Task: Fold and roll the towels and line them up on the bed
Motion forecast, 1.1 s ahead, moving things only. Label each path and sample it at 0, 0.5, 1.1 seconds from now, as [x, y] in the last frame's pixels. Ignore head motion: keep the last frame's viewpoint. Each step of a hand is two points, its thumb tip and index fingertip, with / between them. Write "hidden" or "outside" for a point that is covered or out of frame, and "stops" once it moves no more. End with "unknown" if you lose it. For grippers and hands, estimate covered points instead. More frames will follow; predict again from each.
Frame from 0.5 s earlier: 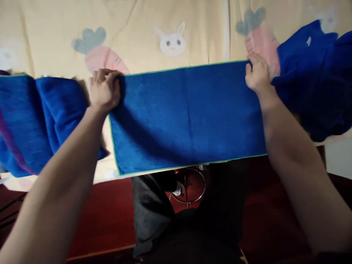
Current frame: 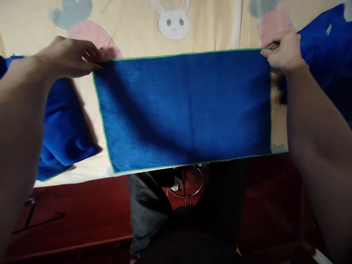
left hand: [101, 59]/[98, 63] [120, 67]/[105, 49] [141, 146]/[132, 128]
right hand: [278, 38]/[262, 57] [250, 53]/[262, 35] [249, 124]/[250, 108]

